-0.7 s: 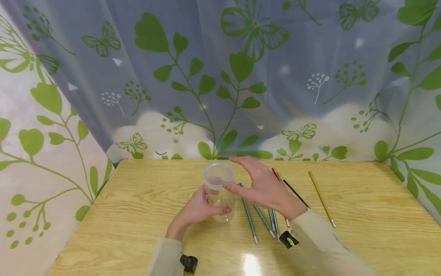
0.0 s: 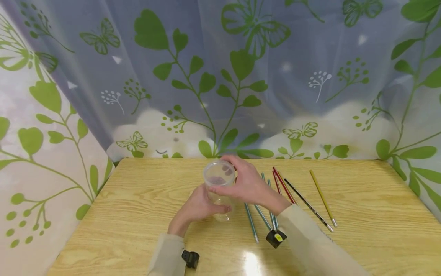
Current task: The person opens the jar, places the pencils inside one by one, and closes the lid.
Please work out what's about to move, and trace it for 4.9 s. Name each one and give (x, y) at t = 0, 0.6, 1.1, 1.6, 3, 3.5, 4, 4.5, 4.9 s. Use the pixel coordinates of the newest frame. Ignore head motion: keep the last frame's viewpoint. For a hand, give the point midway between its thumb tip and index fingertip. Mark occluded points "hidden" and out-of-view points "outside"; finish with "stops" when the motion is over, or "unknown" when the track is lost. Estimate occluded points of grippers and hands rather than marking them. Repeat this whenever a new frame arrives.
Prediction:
left hand: (228, 193) (227, 189) (227, 192) (227, 193) (227, 187) (224, 183) (221, 187) stops

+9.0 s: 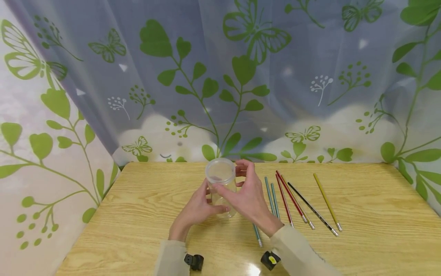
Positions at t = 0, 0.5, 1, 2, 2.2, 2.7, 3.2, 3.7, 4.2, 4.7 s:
clear plastic jar: (223, 193) (222, 193) (223, 193) (223, 193) (223, 193) (223, 193) (222, 192) (216, 187) stops
round translucent jar lid: (220, 169) (220, 169) (221, 169) (221, 169) (220, 169) (221, 169) (221, 168) (228, 171) (234, 179) (243, 196)
left hand: (224, 187) (224, 187) (224, 187) (224, 186) (224, 186) (224, 186) (224, 186) (220, 186) (217, 185) (216, 180)
right hand: (225, 171) (225, 172) (224, 170) (224, 170) (224, 168) (223, 168) (222, 169) (229, 176) (236, 185) (244, 200)

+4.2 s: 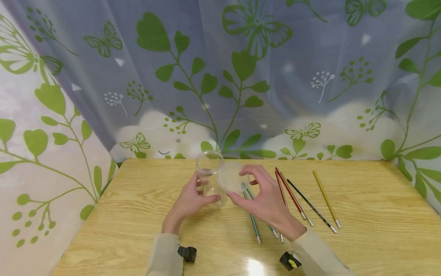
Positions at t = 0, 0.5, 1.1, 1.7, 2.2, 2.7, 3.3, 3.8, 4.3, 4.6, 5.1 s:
round translucent jar lid: (234, 177) (242, 194) (238, 228) (233, 243) stops
left hand: (216, 182) (214, 178) (214, 171) (215, 167) (216, 168) (217, 168) (218, 170) stops
right hand: (235, 183) (243, 198) (240, 230) (234, 242) (235, 247) (234, 238) (265, 208) (290, 186) (307, 177) (312, 178) (310, 179)

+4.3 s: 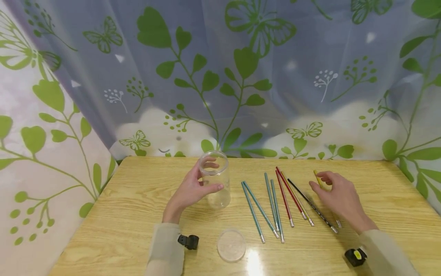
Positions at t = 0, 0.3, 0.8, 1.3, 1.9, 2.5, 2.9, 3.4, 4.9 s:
yellow pencil: (327, 199) (327, 199) (328, 199) (326, 200) (329, 198) (326, 190) (318, 184) (317, 181) (290, 147)
right hand: (308, 177) (313, 177) (311, 178) (310, 179) (311, 173) (313, 163) (313, 158) (315, 154) (308, 125)

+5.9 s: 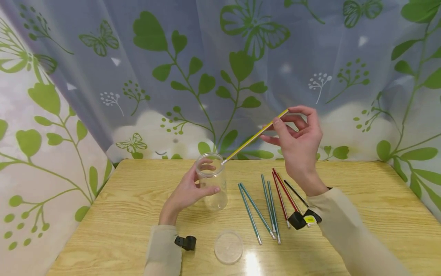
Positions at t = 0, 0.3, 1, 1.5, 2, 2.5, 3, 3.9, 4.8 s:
yellow pencil: (256, 136) (245, 139) (225, 153) (219, 172) (217, 180) stops
right hand: (278, 117) (265, 120) (235, 131) (220, 148) (215, 160) (214, 161) (218, 158) (258, 160) (289, 179)

